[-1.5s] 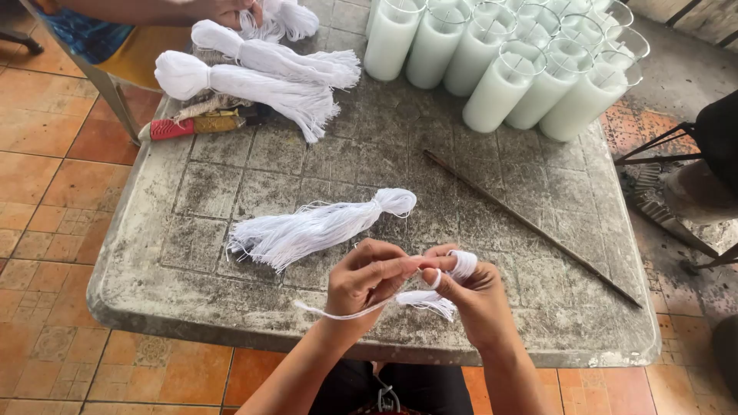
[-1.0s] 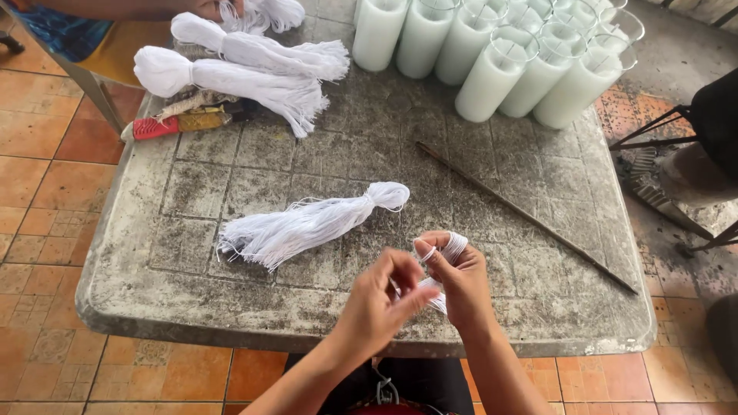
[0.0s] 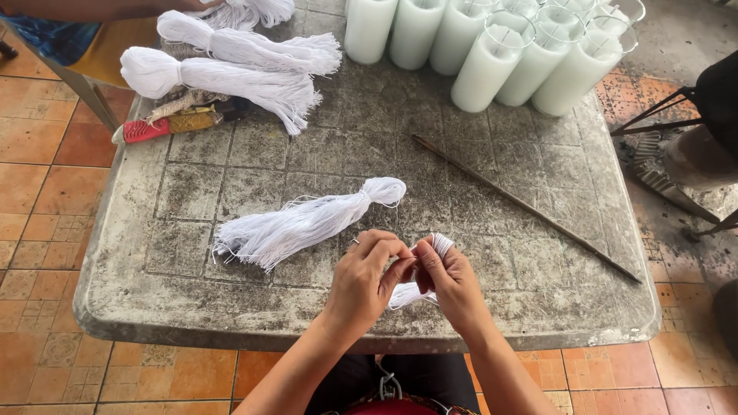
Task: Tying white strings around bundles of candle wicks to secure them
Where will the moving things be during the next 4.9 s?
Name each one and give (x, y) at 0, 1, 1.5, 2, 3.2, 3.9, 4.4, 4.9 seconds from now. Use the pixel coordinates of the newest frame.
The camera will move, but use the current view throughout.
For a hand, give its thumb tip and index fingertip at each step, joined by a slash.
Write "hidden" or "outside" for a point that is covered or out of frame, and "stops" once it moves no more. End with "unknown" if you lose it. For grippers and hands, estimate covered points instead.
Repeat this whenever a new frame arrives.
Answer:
small bunch of white wicks: (420, 282) (423, 285) (420, 273) (425, 282) (438, 284) (468, 271) (485, 240) (493, 289)
single white wick string: (412, 251) (396, 253) (411, 255) (418, 271) (438, 266) hidden hidden hidden
left hand: (411, 256)/(407, 257) (380, 245)/(375, 243) (406, 272)/(399, 260) (415, 280)/(406, 270) (430, 287)/(423, 294) (403, 292)/(397, 314) (367, 219)/(372, 206) (358, 220)/(364, 210)
right hand: (422, 245)/(409, 258) (413, 253)/(408, 251) (404, 274)/(403, 267) (446, 258)/(422, 259) (454, 258)/(419, 250) (545, 224)/(538, 227) (402, 225)/(410, 214) (412, 265)/(420, 262)

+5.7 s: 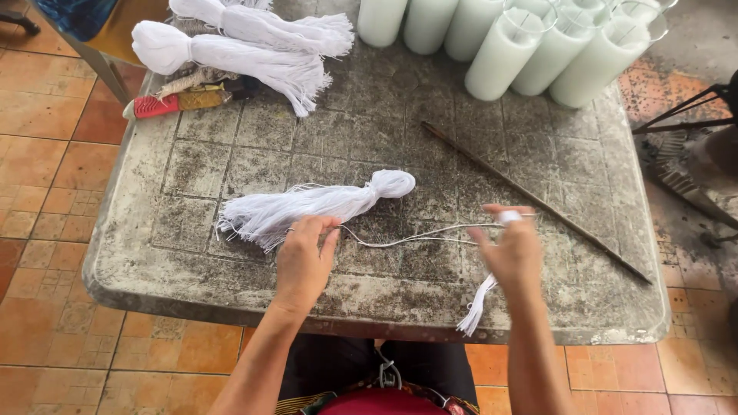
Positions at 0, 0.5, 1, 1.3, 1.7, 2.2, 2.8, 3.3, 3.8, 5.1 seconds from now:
small bunch of white wicks: (487, 282) (464, 250) (470, 250) (465, 256) (451, 252) (444, 257) (441, 256) (442, 257) (468, 244) (427, 286)
single white wick string: (415, 237) (461, 225) (453, 224) (458, 224) (473, 232) (410, 262) (404, 260) (405, 260) (430, 268) (367, 275)
left hand: (335, 235)/(336, 226) (373, 251)/(365, 251) (361, 250)/(351, 246) (380, 258)/(370, 259) (397, 250)/(416, 226) (399, 244)/(398, 255) (390, 243)/(392, 251) (393, 249)/(393, 257) (415, 268)/(431, 259) (400, 275)/(405, 266)
right hand: (468, 235)/(480, 216) (388, 260)/(394, 258) (403, 263)/(411, 260) (381, 269)/(380, 249) (399, 258)/(402, 255) (403, 269)/(404, 265) (402, 268)/(403, 266) (405, 268)/(404, 266) (426, 242)/(426, 239) (417, 284)/(414, 275)

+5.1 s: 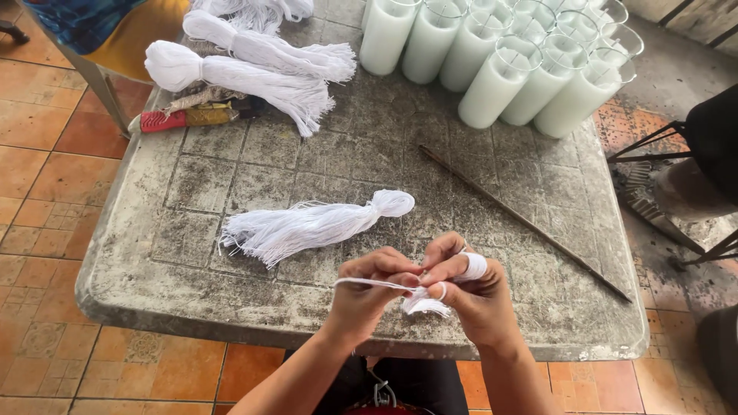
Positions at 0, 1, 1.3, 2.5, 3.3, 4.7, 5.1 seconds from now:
small bunch of white wicks: (438, 294) (424, 304) (418, 312) (432, 301) (428, 292) (419, 311) (420, 309)
single white wick string: (381, 284) (425, 256) (425, 257) (403, 257) (416, 251) (415, 260) (414, 268)
left hand: (411, 284)/(415, 276) (419, 253)/(410, 256) (420, 264)/(428, 243) (390, 248)/(381, 238) (414, 242)/(421, 237) (412, 270)/(412, 272) (399, 265)/(403, 268)
right hand: (429, 292)/(425, 284) (429, 261)/(428, 260) (428, 261)/(426, 263) (420, 257)/(414, 253) (406, 279)/(412, 272) (410, 269)/(409, 267) (414, 272)/(414, 273)

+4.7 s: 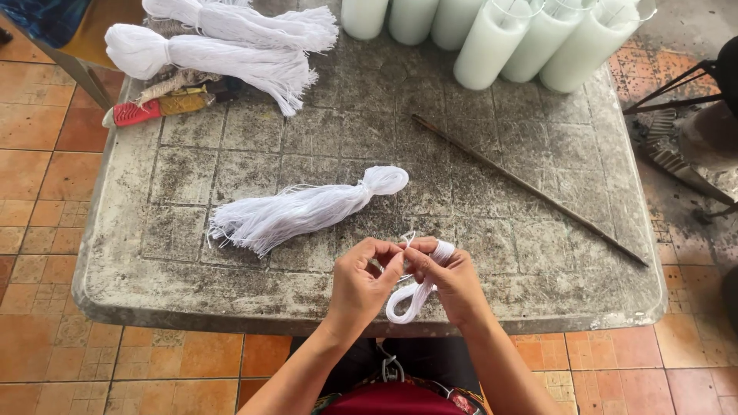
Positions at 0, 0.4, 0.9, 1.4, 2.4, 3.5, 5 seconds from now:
small bunch of white wicks: (415, 294) (416, 293) (415, 291) (418, 279) (709, 246) (554, 341) (446, 244)
single white wick string: hidden hidden hidden hidden hidden (526, 304) (367, 258)
left hand: (402, 254)/(403, 256) (390, 248)/(395, 251) (404, 241)/(407, 246) (412, 258)/(407, 244) (356, 210)/(362, 188) (361, 211)/(368, 198) (330, 255)/(320, 258)
right hand: (403, 251)/(403, 249) (407, 255)/(408, 255) (405, 256)/(407, 253) (439, 229)/(429, 240) (731, 242)/outside (466, 285)/(467, 292) (370, 262)/(376, 257)

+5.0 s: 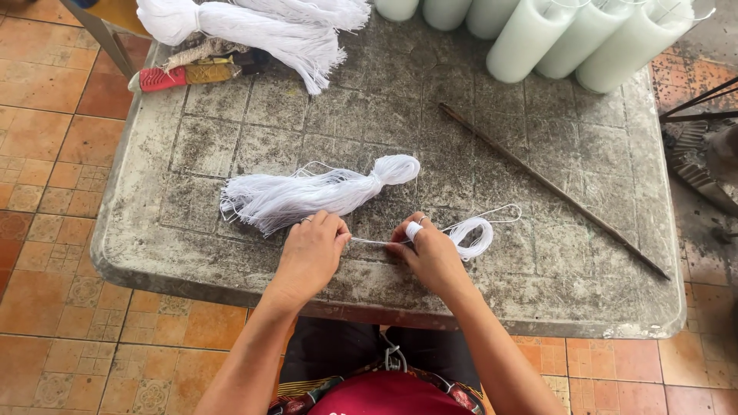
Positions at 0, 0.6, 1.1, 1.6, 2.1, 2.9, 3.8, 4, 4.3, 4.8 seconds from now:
small bunch of white wicks: (468, 235) (468, 234) (441, 244) (488, 245) (453, 239) (446, 265) (435, 283) (434, 282) (419, 275) (429, 276)
single white wick string: (386, 243) (382, 239) (475, 224) (421, 239) (409, 264) (430, 247) (434, 242) (433, 241) (428, 245) (420, 235)
left hand: (349, 237)/(339, 239) (351, 245)/(341, 241) (383, 241)/(401, 204) (372, 232)/(372, 234) (404, 287)/(411, 293) (436, 263)/(422, 263) (430, 253)/(433, 246) (435, 250)/(435, 246) (422, 238)/(421, 241) (404, 226)/(406, 232)
right hand: (389, 247)/(396, 243) (388, 249)/(393, 236) (396, 251)/(395, 244) (459, 240)/(470, 239) (399, 255)/(396, 249) (436, 242)/(437, 241) (440, 248)/(440, 247) (441, 241)/(433, 244) stops

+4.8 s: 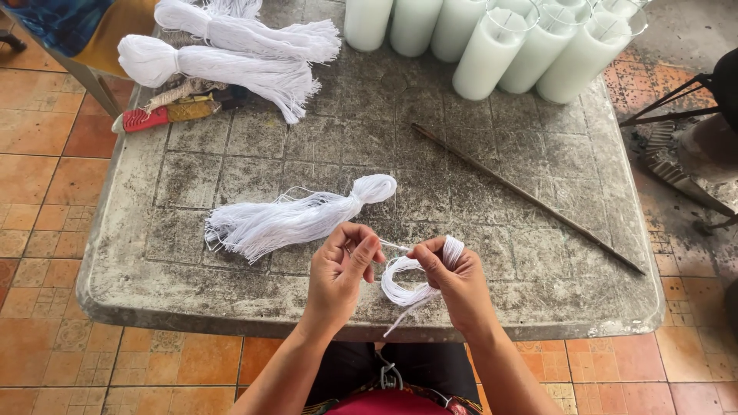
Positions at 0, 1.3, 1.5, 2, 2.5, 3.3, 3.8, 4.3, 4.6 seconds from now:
small bunch of white wicks: (408, 286) (428, 257) (426, 261) (429, 269) (408, 259) (405, 256) (472, 338) (477, 266) (478, 276)
single white wick string: (395, 247) (404, 301) (408, 316) (431, 317) (436, 308) (448, 313) (441, 291) (435, 272) (446, 265)
single white wick string: hidden hidden hidden hidden hidden hidden (433, 370) (416, 235) (396, 244)
left hand: (377, 239)/(381, 245) (407, 262)/(401, 264) (411, 262)/(403, 253) (360, 217)/(362, 199) (357, 215)/(359, 199) (354, 217)/(360, 206) (356, 211)/(361, 202) (367, 259)/(387, 242) (324, 261)/(327, 255)
right hand: (415, 249)/(413, 256) (452, 221)/(419, 208) (452, 220)/(420, 211) (414, 207)/(408, 202) (372, 201)/(374, 202) (380, 221)/(387, 224) (420, 308)/(430, 308) (462, 215)/(465, 207) (463, 220)/(469, 213)

